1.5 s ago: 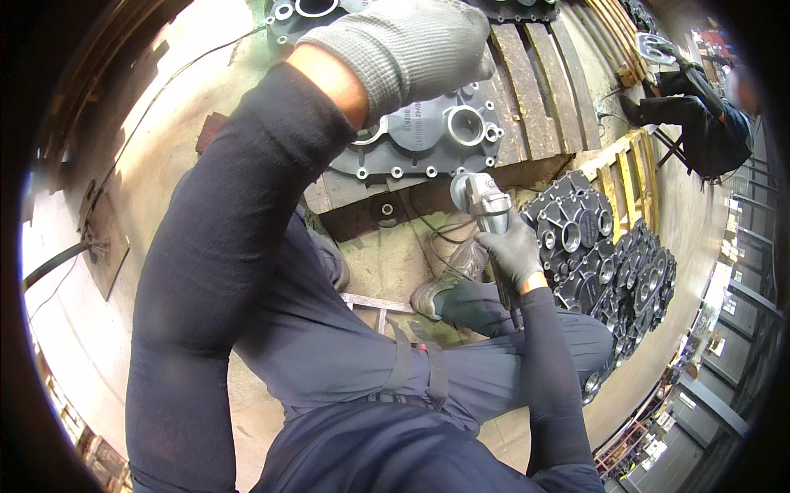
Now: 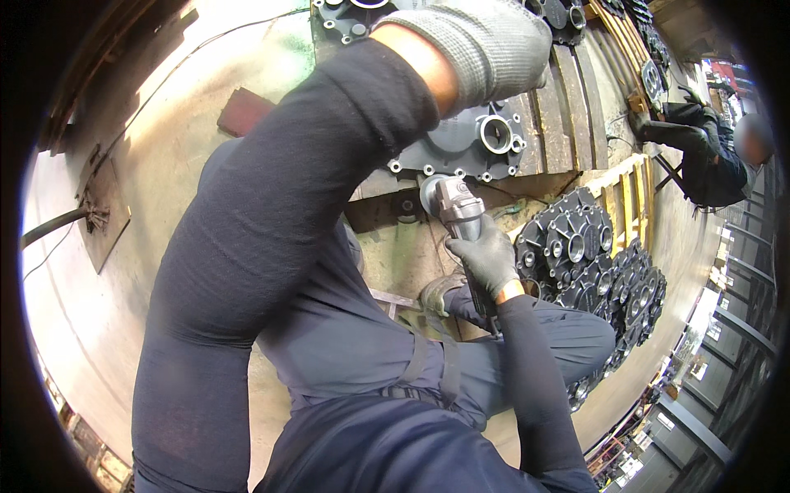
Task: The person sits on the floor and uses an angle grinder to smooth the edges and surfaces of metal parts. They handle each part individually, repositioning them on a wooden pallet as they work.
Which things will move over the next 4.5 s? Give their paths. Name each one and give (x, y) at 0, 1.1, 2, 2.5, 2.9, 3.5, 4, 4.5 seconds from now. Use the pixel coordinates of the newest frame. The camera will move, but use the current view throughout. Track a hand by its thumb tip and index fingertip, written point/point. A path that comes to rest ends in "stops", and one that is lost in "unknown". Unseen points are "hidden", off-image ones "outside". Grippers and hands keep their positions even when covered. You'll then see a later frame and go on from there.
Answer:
angle grinder: (467, 230) (449, 231) (429, 215) (403, 208) (398, 199) (396, 207) (389, 174) (388, 173)
left hand: (525, 58)/(503, 54) (512, 38)/(501, 44) (500, 26)/(493, 32) outside outside outside outside outside
right hand: (453, 242)/(473, 225) (435, 243)/(456, 226) (413, 227)/(440, 212) (386, 220)/(411, 200) (380, 210)/(408, 193) (378, 220)/(404, 201) (364, 180)/(396, 162) (361, 172)/(394, 154)

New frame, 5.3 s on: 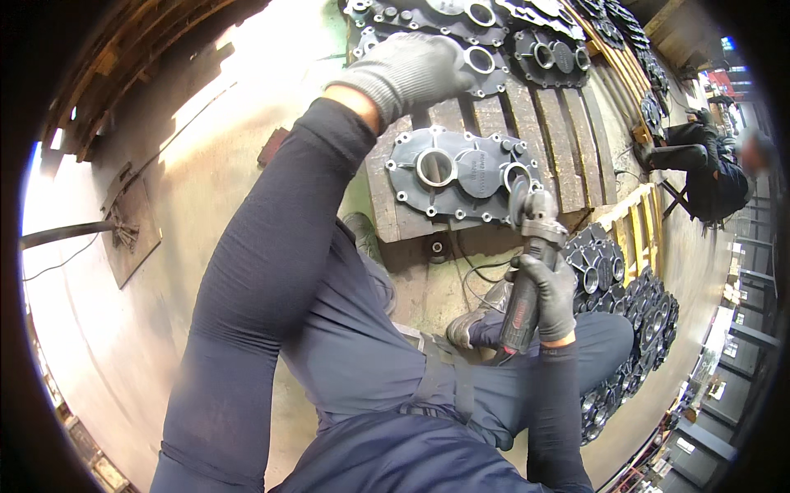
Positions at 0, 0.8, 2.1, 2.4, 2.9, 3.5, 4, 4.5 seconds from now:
angle grinder: (533, 265) (614, 269) (563, 174) (566, 179) (563, 181) (562, 179) (615, 207) (615, 207)
gray work glove: hidden hidden hidden hidden hidden hidden (623, 276) (564, 274)
left hand: (471, 79)/(443, 69) (539, 183)/(528, 171) (555, 204)/(543, 179) (549, 206)/(543, 182) (544, 208)/(539, 180) (553, 211)/(547, 176) (666, 247)/(669, 254) (591, 328)/(590, 298)
right hand: (529, 258)/(529, 253) (650, 261)/(632, 244) (624, 260)/(620, 248) (626, 262)/(622, 250) (627, 265)/(623, 252) (621, 258)/(617, 245) (649, 253)/(647, 233) (616, 204)/(611, 196)

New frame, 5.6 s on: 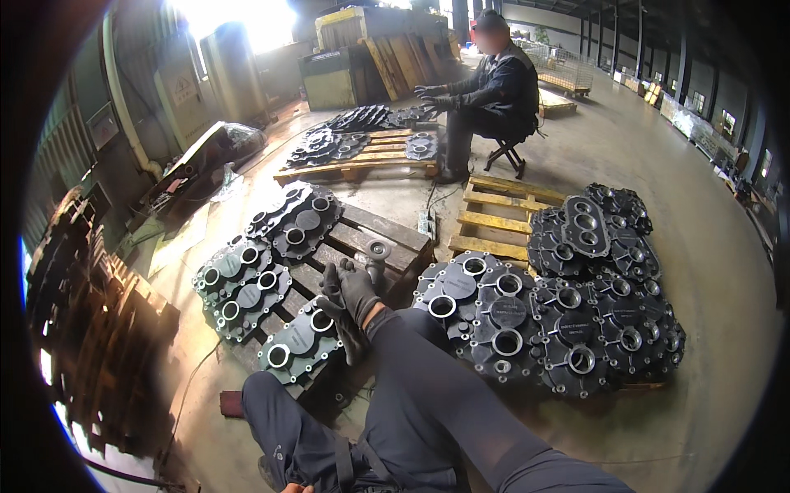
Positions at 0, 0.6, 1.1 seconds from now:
gray work glove: (339, 314) (350, 319) (357, 322)
left hand: (313, 485)/(307, 491) outside/(320, 491) (301, 480)/(298, 461)
right hand: (343, 268)/(337, 263) (350, 267)/(355, 262) (347, 271)/(347, 267)

